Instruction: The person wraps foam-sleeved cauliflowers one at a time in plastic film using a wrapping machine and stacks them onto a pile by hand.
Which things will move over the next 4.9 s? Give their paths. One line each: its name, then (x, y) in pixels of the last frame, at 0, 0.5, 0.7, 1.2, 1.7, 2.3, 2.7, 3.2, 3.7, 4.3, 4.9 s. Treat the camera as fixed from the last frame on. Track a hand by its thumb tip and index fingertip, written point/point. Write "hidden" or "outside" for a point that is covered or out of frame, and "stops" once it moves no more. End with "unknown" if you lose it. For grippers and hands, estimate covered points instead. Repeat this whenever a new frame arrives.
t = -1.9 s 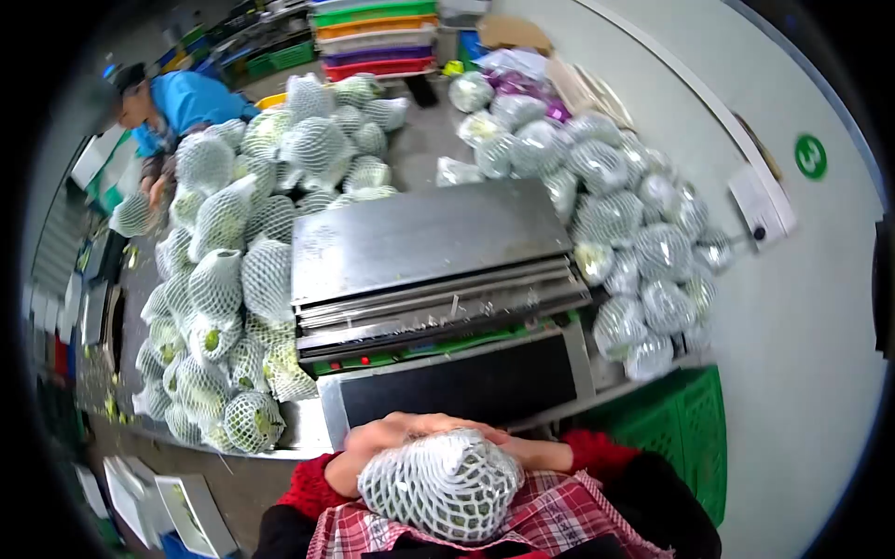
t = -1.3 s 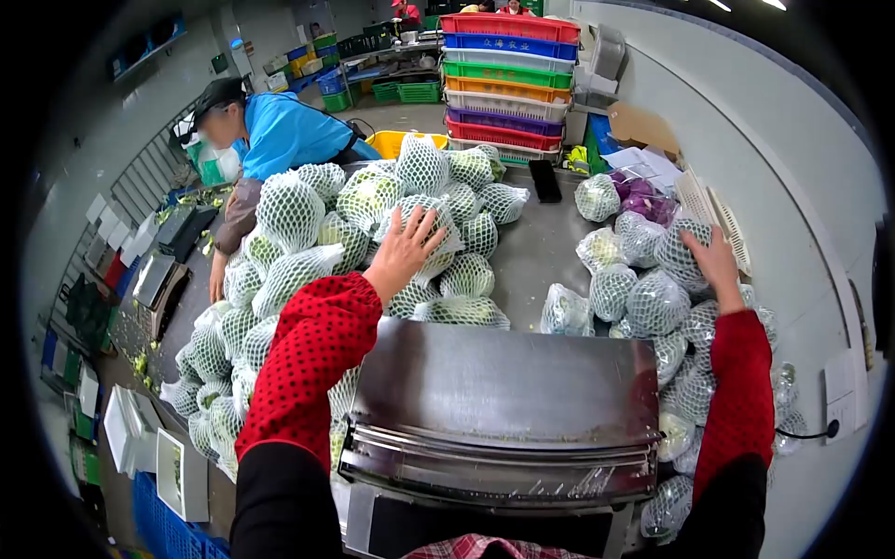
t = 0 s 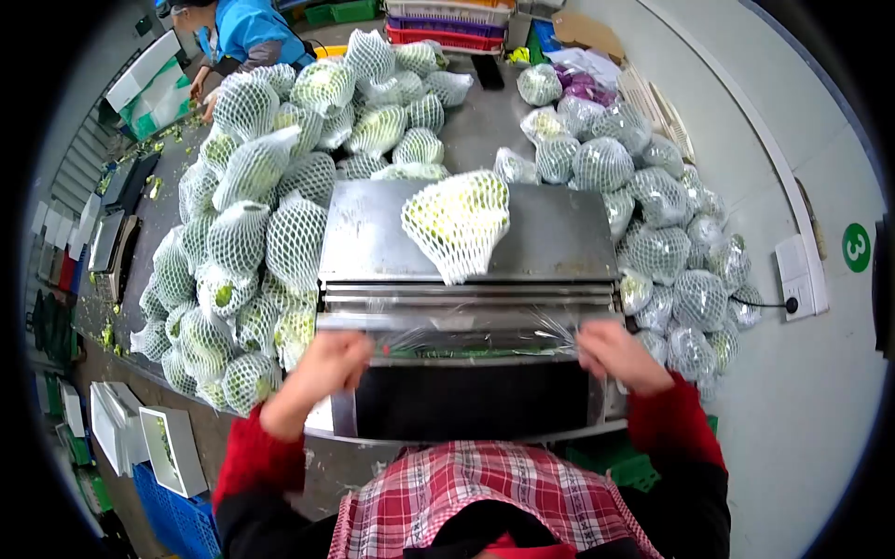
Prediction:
foam-sleeved cauliflower: (456, 221) (468, 215) (470, 223) (463, 376) (461, 456) (507, 480) (702, 224) stops
foam-sleeved cauliflower: (378, 130) (378, 130) (378, 130) (378, 130) (378, 130) (378, 130) (378, 130) (379, 124) (421, 110) (477, 223) (472, 213)
clear plastic film: (475, 333) (468, 248) (468, 256) (528, 358) (470, 317) (470, 317) (470, 317) (470, 317) (470, 317) (476, 314) (469, 238)
left hand: (369, 337)/(360, 359) (408, 218)/(423, 183) (426, 230)/(441, 186) (390, 394)/(417, 394) (414, 461)/(410, 456) (466, 522)/(497, 447) (447, 169)/(444, 128) (371, 132)/(342, 143) (392, 122)/(365, 124) (393, 306)/(367, 319) (418, 183)/(428, 173)
right hand: (582, 333)/(590, 346) (527, 206)/(513, 190) (525, 228)/(506, 191) (563, 383)/(539, 389) (532, 449)/(531, 452) (561, 444)/(523, 434) (737, 208)/(722, 199) (399, 109)/(411, 117) (450, 98)/(453, 85) (561, 307)/(576, 316) (534, 202)/(529, 197)

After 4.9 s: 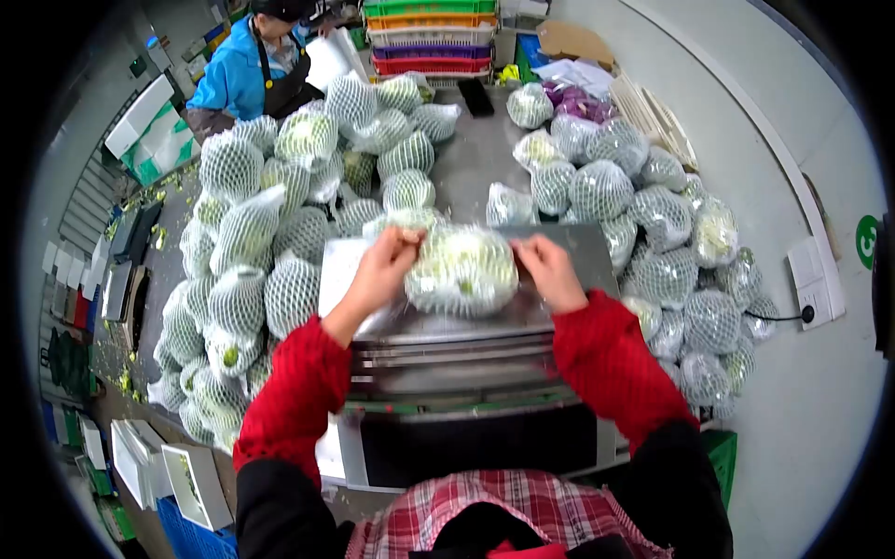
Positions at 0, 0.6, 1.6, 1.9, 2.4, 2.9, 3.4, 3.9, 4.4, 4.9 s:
foam-sleeved cauliflower: (460, 270) (465, 418) (513, 458) (511, 456) (465, 502) (477, 547) (737, 245) (731, 206) stops
foam-sleeved cauliflower: (407, 191) (407, 191) (407, 191) (407, 191) (407, 191) (407, 191) (407, 191) (411, 193) (423, 167) (479, 273)
clear plastic film: (463, 291) (535, 392) (567, 432) (567, 429) (533, 503) (492, 367) (492, 367) (492, 367) (492, 367) (470, 357)
left hand: (402, 243)/(411, 231) (435, 462)/(435, 407) (439, 476)/(442, 477) (442, 473)/(445, 474) (410, 504)/(417, 506) (475, 547)/(493, 526) (542, 298)/(517, 252) (416, 182)/(391, 190) (389, 140)/(402, 163) (378, 349)/(348, 360)
right hand: (525, 249)/(521, 243) (530, 428)/(527, 408) (596, 426)/(583, 440) (590, 422)/(576, 435) (554, 490)/(550, 500) (460, 522)/(440, 511) (781, 259)/(759, 243) (527, 144)/(525, 149) (407, 153)/(418, 123) (568, 321)/(582, 326)

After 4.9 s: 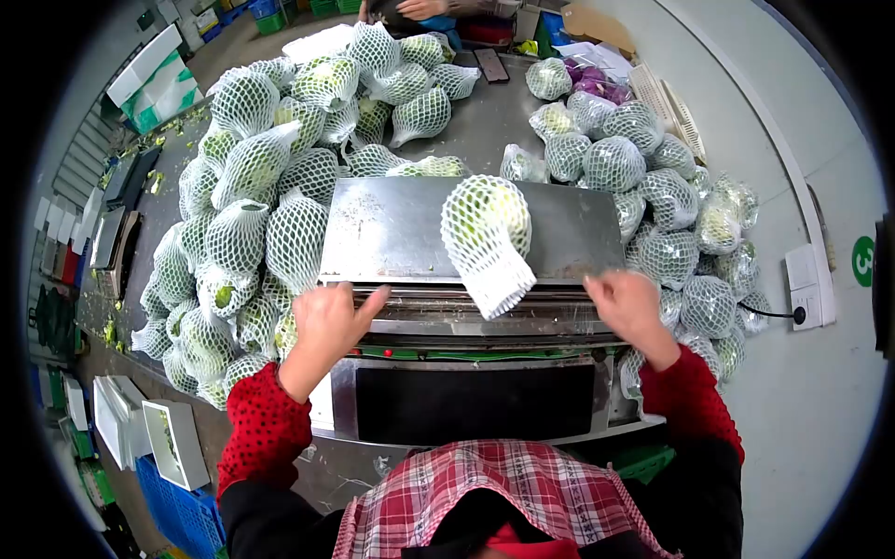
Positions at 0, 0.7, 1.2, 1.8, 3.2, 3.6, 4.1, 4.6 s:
foam-sleeved cauliflower: (485, 231) (485, 231) (489, 237) (471, 379) (682, 348) (758, 245) hidden hidden
foam-sleeved cauliflower: (421, 115) (421, 115) (421, 115) (421, 115) (421, 115) (421, 115) (454, 113) (466, 125)
clear plastic film: (478, 306) (525, 209) (490, 271) (524, 359) (497, 315) stops
left hand: (388, 287)/(354, 299) (482, 135)/(491, 132) (448, 241)/(478, 195) (378, 425)/(403, 422) (646, 369)/(655, 309) (429, 106)/(400, 116) (439, 105)/(433, 104) (457, 138)/(461, 109)
right hand: (583, 276)/(595, 283) (634, 196)/(625, 196) (545, 252)/(538, 199) (562, 412)/(543, 402) (722, 347)/(705, 325) (775, 249)/(777, 257) (451, 92)/(470, 99) (488, 136)/(506, 135)

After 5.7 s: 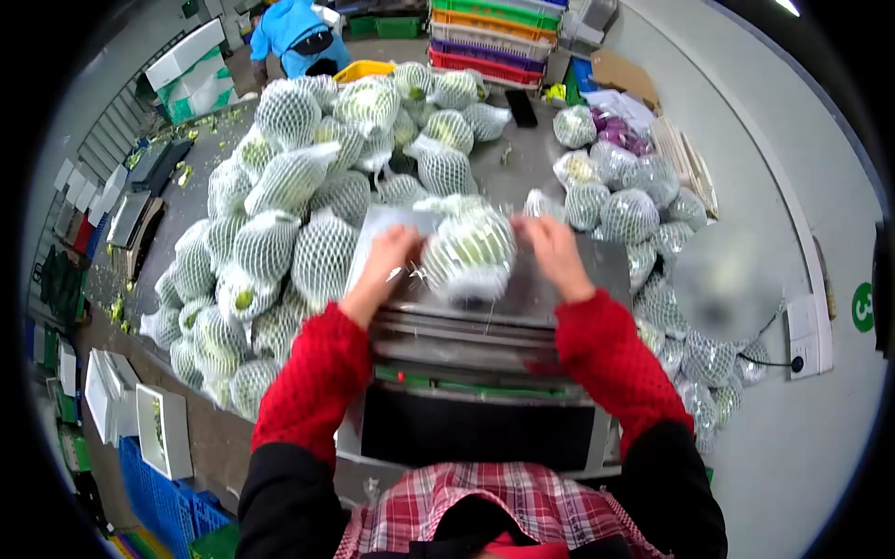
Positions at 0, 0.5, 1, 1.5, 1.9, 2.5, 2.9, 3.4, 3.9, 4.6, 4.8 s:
foam-sleeved cauliflower: (468, 253) (496, 284) (486, 426) (449, 493) (452, 523) (710, 254) (713, 222) stops
foam-sleeved cauliflower: (450, 204) (450, 204) (450, 204) (450, 204) (450, 204) (450, 204) (469, 214) (466, 187) (486, 271) (537, 286) (509, 267)
clear plastic film: (466, 286) (489, 315) (548, 407) (502, 360) (502, 360) (502, 360) (502, 360) (502, 360) (502, 360) (523, 328) (500, 292)
left hand: (414, 231)/(416, 235) (451, 302)/(463, 253) (418, 439)/(432, 439) (410, 484)/(413, 483) (487, 479)/(475, 465) (553, 294)/(535, 250) (475, 213)/(444, 206) (464, 168)/(441, 174) (446, 273)/(424, 256) (391, 288)/(404, 321) (465, 235)/(472, 222)
right hand: (532, 222)/(525, 230) (546, 310)/(548, 260) (568, 452)/(561, 437) (524, 492)/(525, 491) (462, 490)/(444, 486) (753, 259)/(738, 250) (607, 175)/(607, 170) (478, 168)/(480, 158) (534, 244)/(538, 230) (706, 331)/(671, 342) (571, 266)/(562, 253)

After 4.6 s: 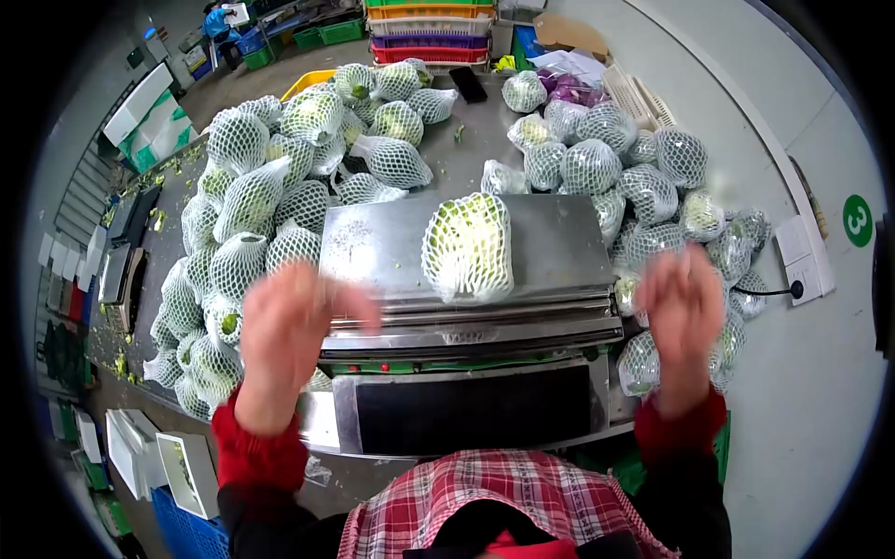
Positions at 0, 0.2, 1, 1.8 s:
foam-sleeved cauliflower: (468, 246) (466, 239) (460, 408) (461, 475)
clear plastic film: (475, 293) (466, 266) (521, 380) (484, 329)
left hand: (324, 276)/(343, 304) (415, 216)/(419, 202) (406, 441)/(428, 420) (421, 452)/(422, 444)
right hand: (674, 261)/(636, 281) (530, 226)/(518, 215) (553, 412)/(532, 402) (461, 464)/(459, 462)

